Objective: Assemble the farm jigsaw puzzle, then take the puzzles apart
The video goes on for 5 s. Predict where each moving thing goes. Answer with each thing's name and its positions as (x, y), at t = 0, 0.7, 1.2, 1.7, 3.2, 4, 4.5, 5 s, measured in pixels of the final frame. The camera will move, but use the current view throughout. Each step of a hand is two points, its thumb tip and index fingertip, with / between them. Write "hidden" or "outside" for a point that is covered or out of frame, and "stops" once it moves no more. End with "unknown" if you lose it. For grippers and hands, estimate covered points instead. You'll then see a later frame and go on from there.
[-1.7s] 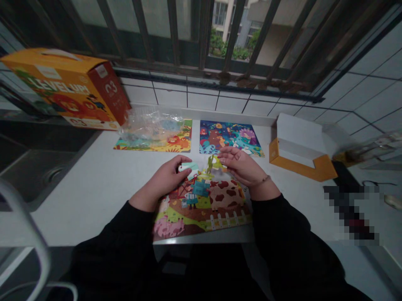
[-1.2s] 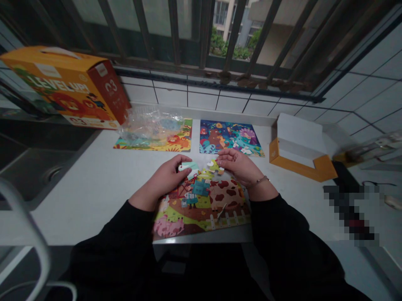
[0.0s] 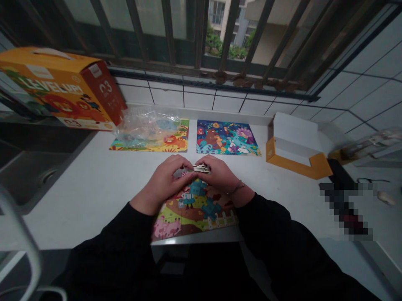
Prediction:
stack of puzzle pieces: (200, 169) (201, 163) (208, 155) (199, 166) (207, 156) (201, 162) (197, 170) (194, 169)
left hand: (196, 174)/(191, 171) (207, 223)/(219, 198) (187, 181)/(192, 182) (189, 173)/(188, 168) (188, 183)/(191, 184) (183, 166)/(182, 156) (189, 166)/(190, 166) (173, 155)/(189, 153)
right hand: (194, 172)/(196, 168) (196, 168)/(198, 163) (204, 155)/(208, 159) unknown

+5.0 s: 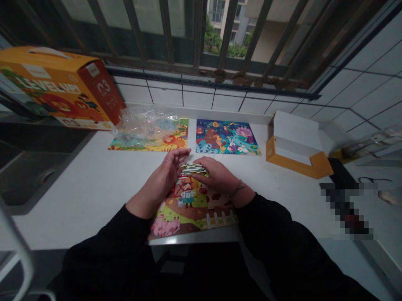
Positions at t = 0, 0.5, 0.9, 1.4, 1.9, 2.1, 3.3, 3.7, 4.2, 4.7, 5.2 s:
stack of puzzle pieces: (193, 169) (210, 149) (202, 158) (197, 165) (197, 165) (195, 168) (197, 167) (197, 169) (198, 169) (197, 168) (225, 148)
left hand: (171, 155)/(188, 153) (159, 173)/(155, 170) (161, 191)/(151, 187) (191, 163)/(192, 160) (187, 157)/(191, 154) (185, 154)/(192, 153) (193, 157)/(196, 152) (203, 169)/(202, 155) (198, 161)/(199, 156) (194, 163)/(197, 156) (184, 152)/(187, 150)
right hand: (192, 177)/(191, 169) (205, 155)/(208, 148) (198, 165)/(200, 158) (197, 176)/(199, 159) (196, 175)/(197, 164) (194, 178)/(194, 164) (192, 176)/(191, 167) (194, 178)/(190, 167) (193, 177)/(191, 165) (192, 177)/(188, 163) (218, 151)/(222, 144)

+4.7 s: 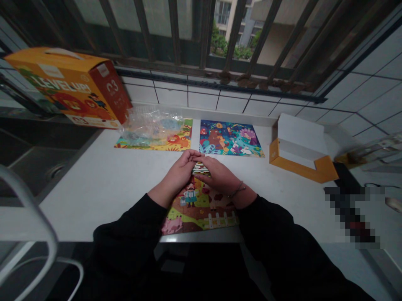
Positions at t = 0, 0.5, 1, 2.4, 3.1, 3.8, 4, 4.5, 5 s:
farm jigsaw puzzle: (200, 204) (200, 204) (197, 201) hidden (181, 198) (178, 199) (182, 199) (197, 199) (197, 199)
stack of puzzle pieces: (200, 168) (229, 149) (227, 162) (214, 172) (213, 172) (214, 169) stops
pink pig puzzle section: (172, 223) (172, 223) (163, 220) hidden (143, 201) (137, 197) (138, 195) (161, 193) (149, 185)
left hand: (198, 162)/(201, 156) (189, 152)/(191, 150) (228, 235)/(227, 201) unknown
right hand: (195, 176)/(191, 162) (222, 152)/(226, 145) (224, 164)/(224, 156) (209, 176)/(207, 166) (208, 176)/(206, 167) (209, 173)/(208, 164) (209, 173)/(208, 164) stops

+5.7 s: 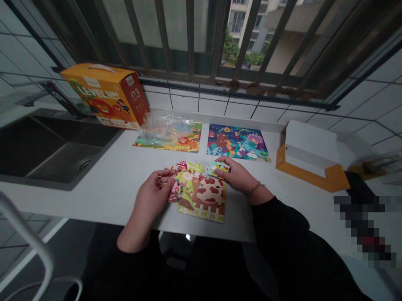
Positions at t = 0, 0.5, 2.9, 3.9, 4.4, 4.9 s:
stack of puzzle pieces: (220, 169) (219, 168) (216, 169) (214, 175) (211, 179) (213, 182)
left hand: (176, 179)/(172, 173) (186, 180)/(179, 179) (193, 169)/(191, 163) (189, 185)/(184, 176) (196, 181)/(196, 175) (186, 206)/(182, 199)
right hand: (215, 170)/(215, 163) (215, 171)/(215, 163) (210, 172)/(209, 166) (207, 181)/(208, 174) (207, 188)/(206, 179) (208, 192)/(207, 182)

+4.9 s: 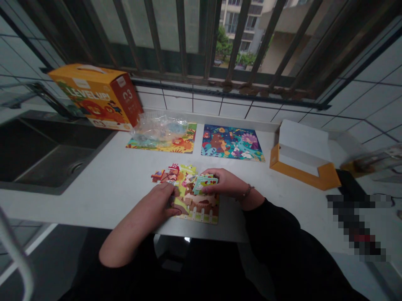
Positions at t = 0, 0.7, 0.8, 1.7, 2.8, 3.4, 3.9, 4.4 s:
red barn puzzle pieces: (167, 174) (167, 174) (167, 174) hidden hidden (174, 173) (176, 168) (179, 168)
left hand: (179, 208)/(175, 201) (184, 186)/(185, 185) (185, 186)/(188, 185) (180, 171)/(180, 167) unknown

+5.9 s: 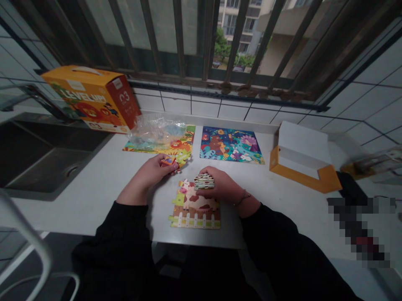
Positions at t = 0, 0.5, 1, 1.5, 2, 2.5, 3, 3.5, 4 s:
stack of puzzle pieces: (204, 181) (211, 171) (212, 171) (211, 170) (213, 168) (211, 170) (206, 177) (207, 174) (209, 174)
red barn puzzle pieces: (175, 161) (186, 170) (189, 171) hidden hidden hidden hidden hidden hidden
left hand: (181, 167)/(175, 165) (192, 174)/(189, 170) (195, 176)/(197, 166) (196, 177)/(199, 163) (198, 181)/(197, 171) (191, 176)/(189, 173) (189, 177)/(195, 173) (196, 174)/(200, 167) (201, 173)/(206, 161)
right hand: (198, 193)/(200, 178) (202, 181)/(206, 169) (203, 182)/(207, 167) (202, 183)/(212, 161) (205, 179)/(210, 159) (202, 182)/(209, 164) (199, 192)/(203, 171) (199, 189)/(204, 167) (200, 186)/(204, 167)

